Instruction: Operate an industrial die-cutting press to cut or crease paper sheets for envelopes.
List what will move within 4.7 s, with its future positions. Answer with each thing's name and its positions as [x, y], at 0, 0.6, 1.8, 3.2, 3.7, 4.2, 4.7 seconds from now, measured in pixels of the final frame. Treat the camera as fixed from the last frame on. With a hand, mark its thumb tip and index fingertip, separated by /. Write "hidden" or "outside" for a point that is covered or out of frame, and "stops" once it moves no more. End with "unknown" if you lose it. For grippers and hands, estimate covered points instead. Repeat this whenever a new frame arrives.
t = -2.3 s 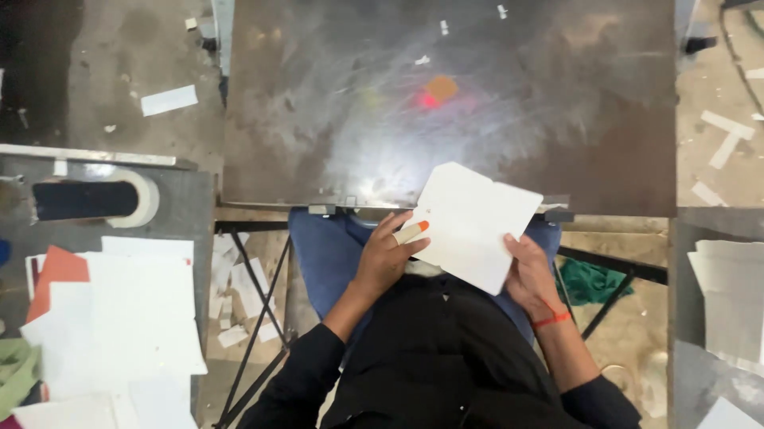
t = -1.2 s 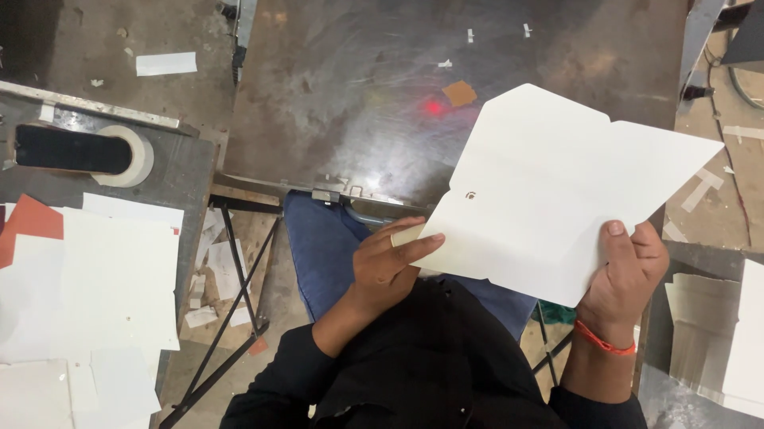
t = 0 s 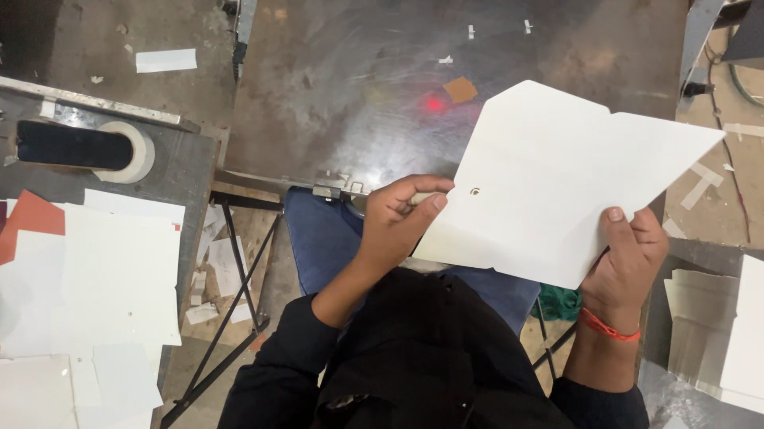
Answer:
white die-cut envelope sheet: [561, 185] [550, 187] [534, 55] [547, 70] [541, 70] [538, 70] [534, 72]
left hand: [442, 201]/[453, 186] [446, 192]/[458, 181] [451, 166]/[463, 171] [450, 176]/[459, 176] stops
right hand: [615, 210]/[600, 201] [630, 195]/[612, 185] [582, 154]/[580, 154] [572, 177]/[565, 174] [574, 178]/[565, 174] [572, 174]/[567, 167] [576, 172]/[569, 167]

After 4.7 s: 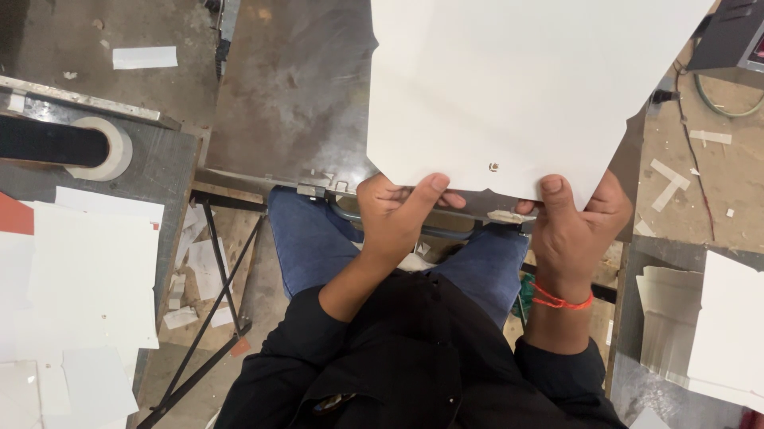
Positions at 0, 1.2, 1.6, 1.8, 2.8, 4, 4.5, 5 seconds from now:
white die-cut envelope sheet: [519, 77] [444, 92] [441, 87] [442, 91] [434, 129] [477, 155] [514, 126] [507, 129]
left hand: [438, 176]/[449, 180] [392, 157]/[394, 169] [385, 142]/[390, 145] [384, 143]/[386, 152] [386, 185]/[387, 188] [413, 189]/[419, 188] [439, 155]/[444, 156] [436, 150]/[442, 148]
right hand: [559, 174]/[553, 169] [526, 150]/[526, 149] [531, 160]/[525, 161] [537, 165]/[529, 168] [526, 204]/[510, 205] [534, 238]/[516, 238] [554, 231]/[534, 239] [551, 230]/[528, 232]

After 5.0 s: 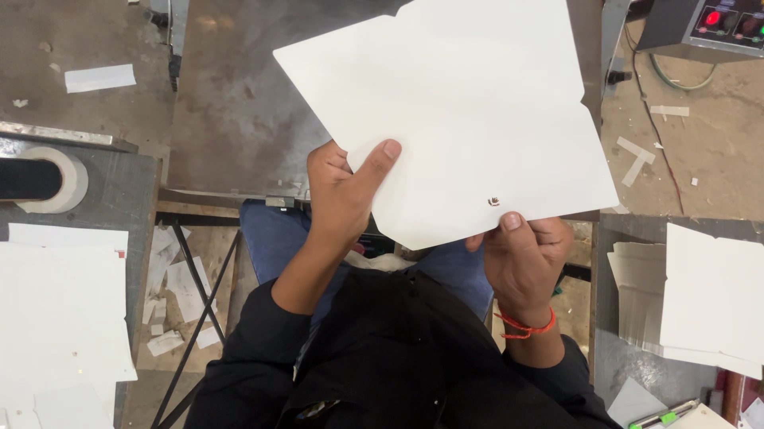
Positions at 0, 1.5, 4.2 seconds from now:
white die-cut envelope sheet: [460, 119] [452, 101] [39, 312]
left hand: [393, 145]/[400, 143] [384, 167]/[388, 157] [106, 307]/[67, 311]
right hand: [511, 214]/[489, 219] [495, 197]/[470, 206] unknown

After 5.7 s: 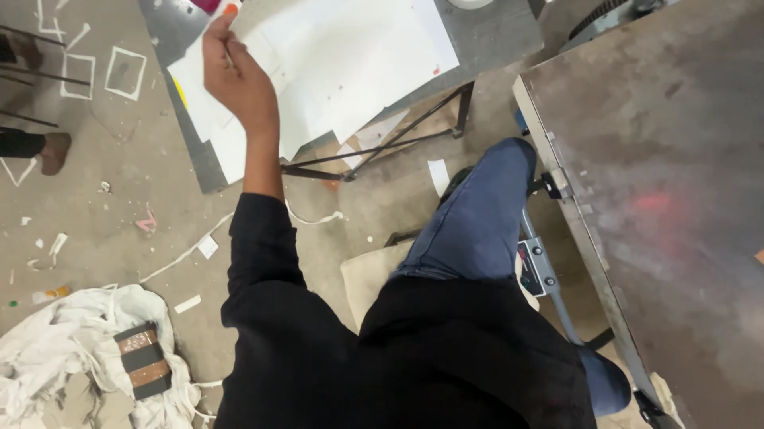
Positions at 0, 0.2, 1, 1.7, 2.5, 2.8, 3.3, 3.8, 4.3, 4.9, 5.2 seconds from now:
white die-cut envelope sheet: [286, 18] [303, 30] [449, 96] stops
left hand: [233, 42]/[234, 14] [289, 87]/[289, 70] [489, 212]/[495, 208] [531, 307]/[551, 300] [524, 299]/[537, 301] [528, 303]/[540, 301] [576, 332]/[571, 333] unknown

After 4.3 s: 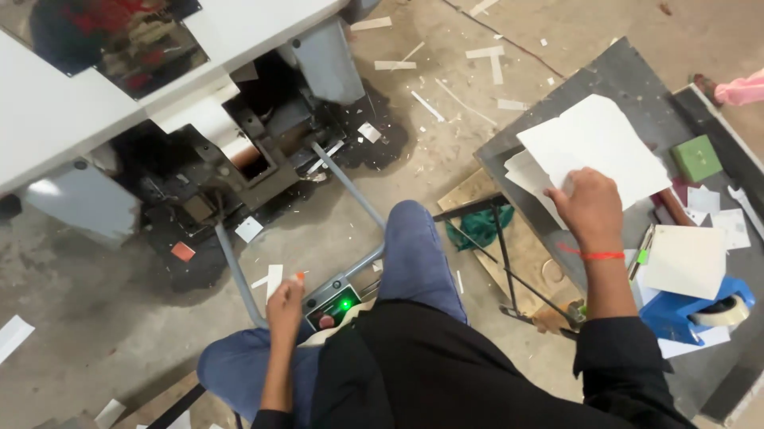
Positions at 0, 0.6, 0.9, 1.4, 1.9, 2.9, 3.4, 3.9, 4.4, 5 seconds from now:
white die-cut envelope sheet: hidden hidden [170, 25] [280, 204] outside outside stops
white die-cut envelope sheet: [594, 155] [602, 151] [582, 152] [289, 143] [270, 140] [185, 20] [185, 20] [185, 20] [185, 20] [292, 209]
white die-cut envelope sheet: hidden hidden hidden [556, 163] [556, 163] [556, 163] [557, 134] [572, 115] [595, 86] [256, 154]
left hand: [299, 282]/[301, 291] [321, 286]/[319, 295] [348, 281]/[351, 274] [338, 236]/[296, 200] outside [225, 323]/[218, 325] [322, 311]/[315, 312] [288, 306]/[280, 311] [323, 269]/[331, 262] [334, 257]/[301, 219]
right hand: [547, 188]/[573, 188] [586, 192]/[584, 194] [554, 142]/[542, 121] [330, 167]/[300, 159] [317, 152]/[288, 155] [338, 139]/[331, 125] [541, 167]/[587, 141] unknown

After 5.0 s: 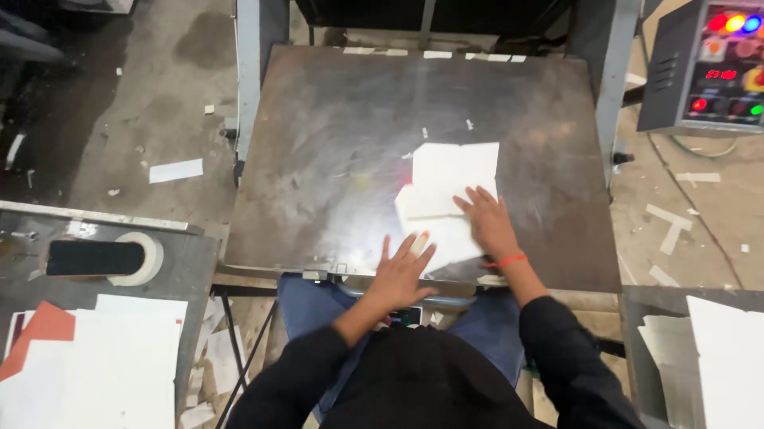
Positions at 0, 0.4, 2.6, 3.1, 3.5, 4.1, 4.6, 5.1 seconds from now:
white die-cut envelope sheet: [436, 232] [190, 295] [131, 341] [131, 341] [131, 341] hidden hidden hidden
white die-cut envelope sheet: [454, 179] [445, 167] hidden [495, 138] [495, 138] [495, 138] [500, 253] [140, 380]
white die-cut envelope sheet: [731, 363] [731, 363] [723, 335] [735, 370] outside outside outside [506, 190]
left hand: [433, 291]/[432, 244] [191, 357]/[185, 330] [373, 292]/[371, 288] [389, 298]/[378, 296] [389, 294]/[379, 295] [466, 238]/[467, 222] [389, 298]/[406, 275] [168, 379]/[142, 377]
right hand: [478, 219]/[457, 198] [479, 201]/[455, 187] [718, 364]/[728, 367] [687, 395]/[706, 393] [714, 379]/[736, 398] [685, 346]/[716, 363] [724, 359]/[729, 358] [517, 236]/[499, 210]

